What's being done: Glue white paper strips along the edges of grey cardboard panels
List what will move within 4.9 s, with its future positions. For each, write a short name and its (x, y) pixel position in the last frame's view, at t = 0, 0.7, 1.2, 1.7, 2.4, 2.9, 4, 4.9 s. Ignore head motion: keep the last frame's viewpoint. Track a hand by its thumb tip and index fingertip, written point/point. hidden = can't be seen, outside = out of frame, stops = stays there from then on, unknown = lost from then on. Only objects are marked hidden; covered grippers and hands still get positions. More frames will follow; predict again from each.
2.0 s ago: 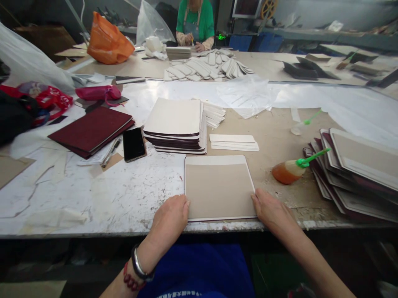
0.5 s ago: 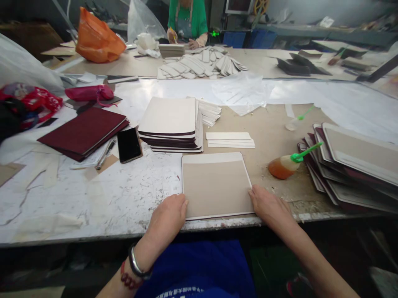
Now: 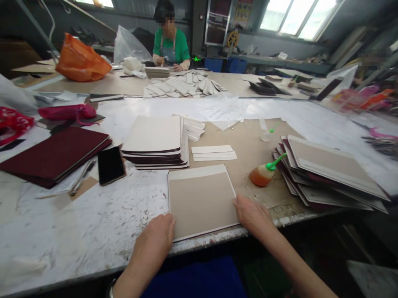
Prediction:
grey cardboard panel: (202, 204) (202, 203) (202, 200) (200, 204) (201, 201) (203, 203) (204, 204) (211, 196)
left hand: (171, 221)/(172, 228) (169, 222)/(171, 220) (171, 223)/(192, 213) (174, 224)/(193, 213) (183, 244)/(189, 209) (180, 242)/(190, 209) (186, 236)/(191, 208) (192, 236)/(196, 211)
right hand: (239, 202)/(239, 207) (239, 203)/(239, 208) (237, 204)/(239, 207) (213, 196)/(216, 175) (201, 205)/(201, 185) (203, 204)/(200, 185) (256, 215)/(247, 208) (255, 176)/(269, 170)

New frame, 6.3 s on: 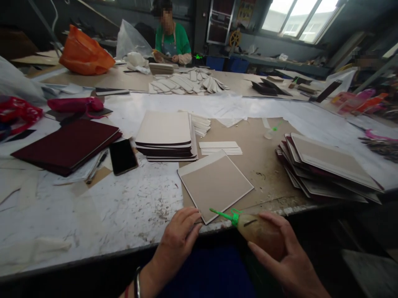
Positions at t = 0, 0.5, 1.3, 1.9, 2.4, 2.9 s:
amber glue bottle with green nozzle: (261, 234) (253, 235) (259, 229) (272, 218) (283, 204) (258, 228)
right hand: (255, 240)/(262, 217) (250, 242)/(251, 218) (257, 233)/(256, 215) (269, 220)/(272, 205) (281, 203)/(287, 191) (258, 231)/(258, 213)

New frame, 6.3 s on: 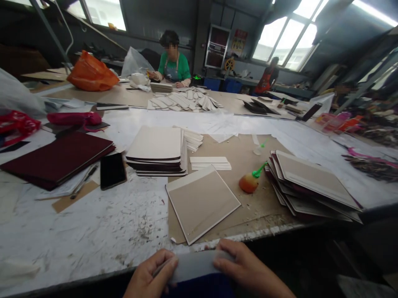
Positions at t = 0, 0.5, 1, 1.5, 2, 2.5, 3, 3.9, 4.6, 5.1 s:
thin white paper strip: (196, 264) (214, 218) (212, 212) stops
left hand: (180, 255)/(178, 271) (195, 224)/(190, 236) (197, 217)/(187, 227) (193, 218)/(188, 228) (193, 220)/(189, 230) (192, 222)/(187, 229) (192, 222)/(186, 229) (191, 222)/(186, 229) (192, 222)/(186, 229) (192, 221)/(200, 214)
right hand: (217, 263)/(222, 265) (235, 205)/(239, 213) (234, 196)/(234, 200) (234, 199)/(235, 199) stops

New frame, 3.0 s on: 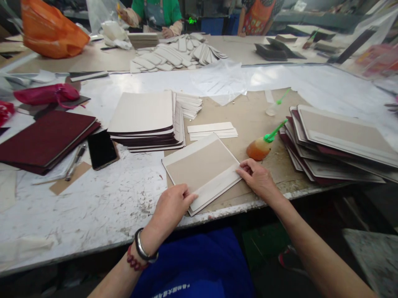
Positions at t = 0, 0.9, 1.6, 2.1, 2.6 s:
left hand: (193, 196)/(187, 203) (193, 195)/(187, 203) (193, 195)/(187, 203) (192, 195)/(202, 188) (190, 198)/(206, 191)

